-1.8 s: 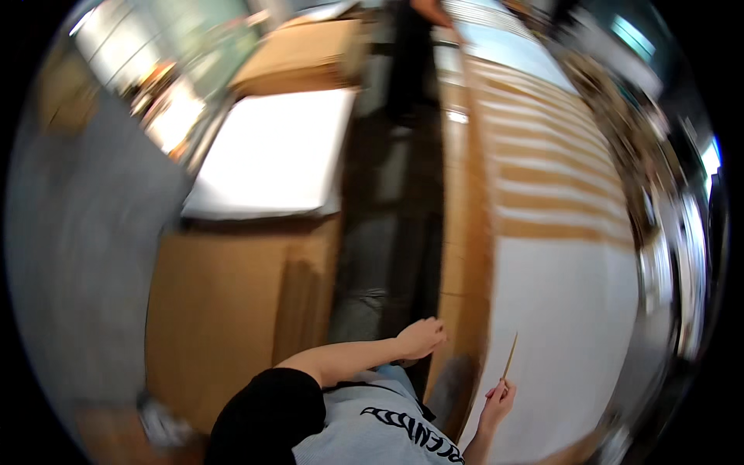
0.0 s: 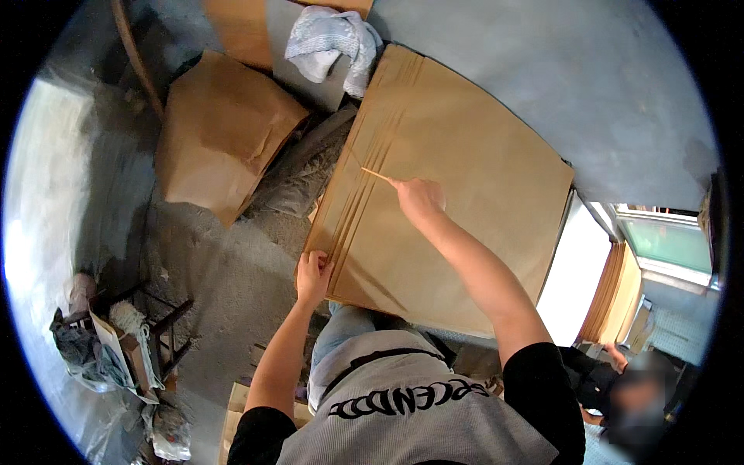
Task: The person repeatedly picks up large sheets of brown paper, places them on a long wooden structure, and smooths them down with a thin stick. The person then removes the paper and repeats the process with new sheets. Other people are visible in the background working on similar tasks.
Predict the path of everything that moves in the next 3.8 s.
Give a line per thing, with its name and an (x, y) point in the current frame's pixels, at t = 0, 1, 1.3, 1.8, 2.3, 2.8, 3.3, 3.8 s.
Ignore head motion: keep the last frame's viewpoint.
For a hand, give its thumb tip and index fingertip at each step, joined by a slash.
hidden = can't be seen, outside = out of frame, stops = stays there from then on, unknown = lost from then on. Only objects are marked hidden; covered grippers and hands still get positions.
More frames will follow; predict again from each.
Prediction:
thin wooden stick: (388, 179) (423, 176) (413, 178) (407, 192) (463, 266) (466, 328) (475, 332) (473, 335)
bunch of large brown paper sheets: (448, 192) (458, 191) (455, 190) (455, 200) (458, 221) (468, 234) (468, 232) (465, 237)
left hand: (331, 265)/(325, 256) (324, 267)/(321, 260) (325, 266)/(322, 260) (331, 256)/(328, 250) (347, 231)/(342, 225) (320, 242)/(316, 237) (317, 229)/(312, 228) (313, 235)/(308, 237)
right hand: (411, 191)/(401, 185) (432, 183)/(422, 180) (425, 188)/(418, 183) (421, 206)/(412, 199) (463, 273)/(461, 265) (468, 339)/(462, 339) (476, 349)/(470, 349) (475, 351)/(470, 351)

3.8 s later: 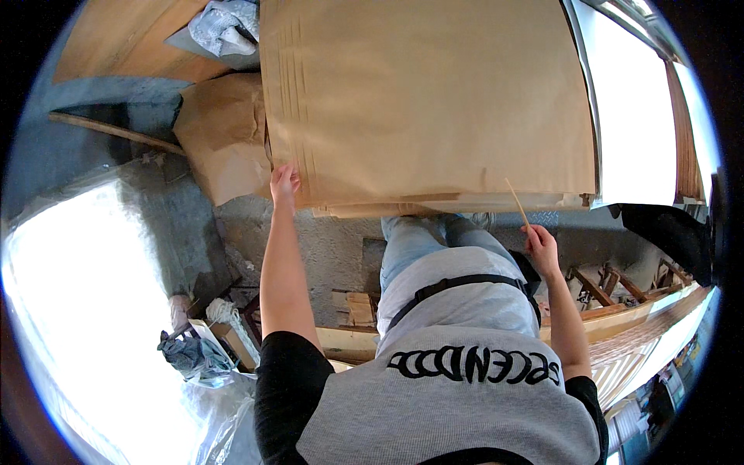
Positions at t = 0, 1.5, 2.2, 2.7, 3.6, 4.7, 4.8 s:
thin wooden stick: (521, 209) (502, 191) (526, 182) (540, 176) (564, 216) outside outside
bunch of large brown paper sheets: (428, 87) (445, 83) (441, 70) (448, 79) (525, 89) outside outside
left hand: (289, 163)/(290, 166) (387, 173)/(394, 180) (383, 202)/(375, 192) (371, 171)/(375, 175) (379, 50)/(368, 43) unknown
right hand: (530, 230)/(525, 231) (496, 200)/(490, 210) (531, 201)/(531, 193) (534, 182)/(535, 192) (550, 213)/(536, 221) outside outside

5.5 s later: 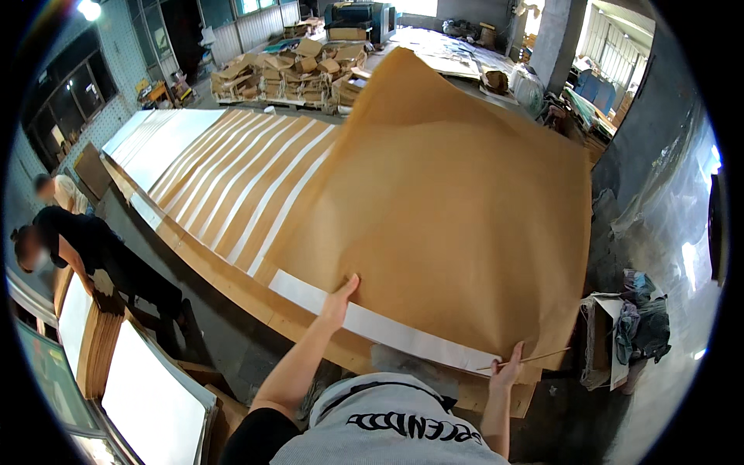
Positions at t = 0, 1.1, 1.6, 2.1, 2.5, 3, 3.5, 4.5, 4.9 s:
thin wooden stick: (523, 360) (486, 376) (495, 374) (495, 376) (494, 377) (484, 381) (493, 386) (485, 383) (477, 365)
bunch of large brown paper sheets: (442, 221) (435, 258) (429, 263) (433, 265) (432, 261) (427, 265) (424, 270) (426, 273) (419, 268)
left hand: (355, 278)/(357, 270) (318, 303)/(322, 305) (305, 303)/(308, 309) (304, 303)/(307, 311) (305, 303)/(309, 311) (302, 305)/(304, 313) (293, 301)/(299, 308) (297, 306)/(301, 313) (332, 381)/(331, 380)
right hand: (524, 343)/(518, 343) (493, 358)/(486, 354) (494, 359)/(485, 355) (493, 360)/(485, 355) (493, 360)/(485, 355) (490, 363)/(483, 357) (498, 371)/(490, 372) (470, 384)/(468, 384) (438, 400)/(450, 385)

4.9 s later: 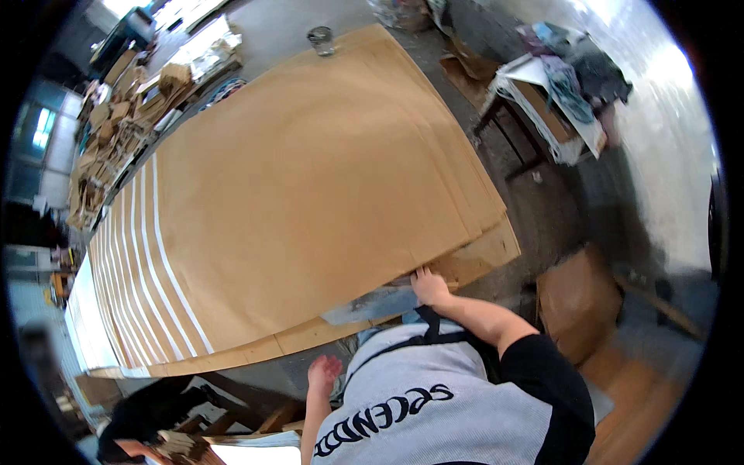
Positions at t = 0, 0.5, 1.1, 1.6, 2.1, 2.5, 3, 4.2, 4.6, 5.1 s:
thin wooden stick: (419, 251) (383, 241) (335, 229) (347, 396) (358, 431) (353, 425) (386, 433) (483, 439) (465, 438) (457, 428)
bunch of large brown paper sheets: outside outside outside outside (461, 445) (459, 447) (465, 448) (471, 444) (470, 450) (471, 453)
grey translucent plastic strip: (372, 305) (370, 336) (288, 238) hidden hidden hidden hidden hidden hidden hidden
left hand: (324, 360)/(324, 357) (380, 391)/(381, 388) (426, 390)/(426, 387) (451, 395)/(446, 389) (480, 386)/(476, 382) (515, 380)/(519, 371) (511, 388)/(510, 380) stops
right hand: (420, 298)/(418, 277) (418, 312)/(414, 304) (342, 234)/(346, 232) (352, 392)/(356, 387) (361, 434)/(365, 429) (357, 430)/(360, 425) (397, 436)/(397, 429) (482, 438)/(487, 436) (468, 433)/(474, 433) (455, 426)/(460, 427)

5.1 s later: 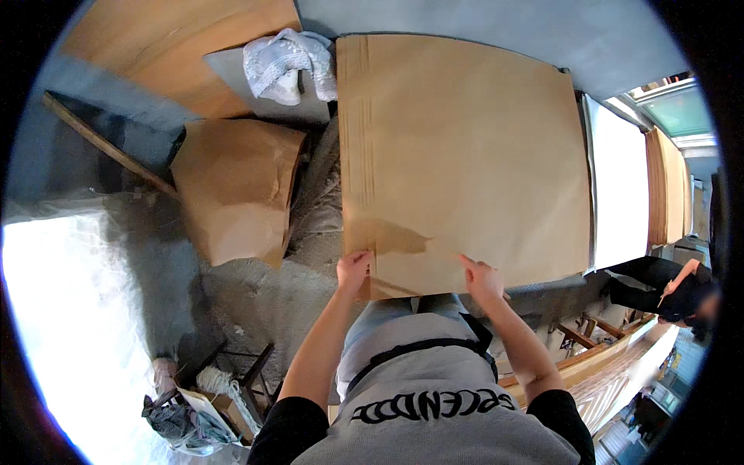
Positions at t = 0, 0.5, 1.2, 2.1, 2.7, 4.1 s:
thin wooden stick: (467, 263) (511, 288) (516, 281) (435, 259) (450, 275) (413, 243)
bunch of large brown paper sheets: (465, 163) (464, 164) (463, 161) (459, 171) (458, 177) (459, 194)
left hand: (369, 253)/(370, 255) (368, 221)/(363, 224) (366, 221)/(360, 225) (348, 205)/(344, 194) (344, 178)/(339, 169) (357, 256)/(358, 259)
right hand: (469, 272)/(463, 258) (507, 281)/(502, 285) (517, 273)/(510, 277) (443, 265)/(444, 263) (455, 280)/(456, 279) (413, 247)/(412, 248)

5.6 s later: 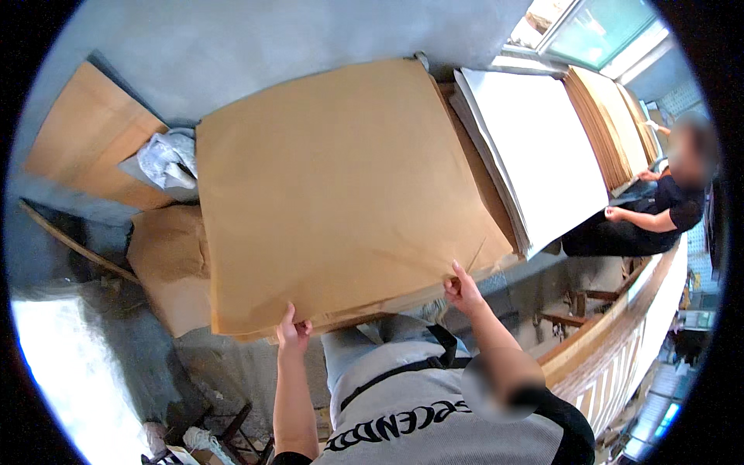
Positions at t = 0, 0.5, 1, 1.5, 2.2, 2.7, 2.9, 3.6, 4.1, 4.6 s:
thin wooden stick: (464, 277) (462, 278) (461, 279) (456, 269) (459, 280) (461, 274) (467, 274) (469, 303) (487, 305) hidden
bunch of large brown paper sheets: (343, 198) (337, 196) (345, 208) (350, 201) (331, 197) (321, 209) (322, 207) (353, 210) (370, 202) (353, 205)
left hand: (290, 304)/(298, 305) (316, 330)/(320, 328) (295, 305)/(304, 308) (299, 303)/(304, 309) (301, 306)/(310, 310) (310, 293)/(319, 299) (314, 293)/(323, 297) (320, 315)/(331, 325) (306, 324)/(311, 329) (294, 332)/(299, 339)
right hand: (455, 268)/(452, 280) (454, 280)/(454, 280) (453, 269)/(456, 279) (441, 263)/(441, 273) (449, 272)/(453, 282) (456, 259)/(453, 265) (462, 256)/(459, 264) (464, 285)/(460, 290) (479, 292)/(475, 296) (526, 253)/(528, 252)

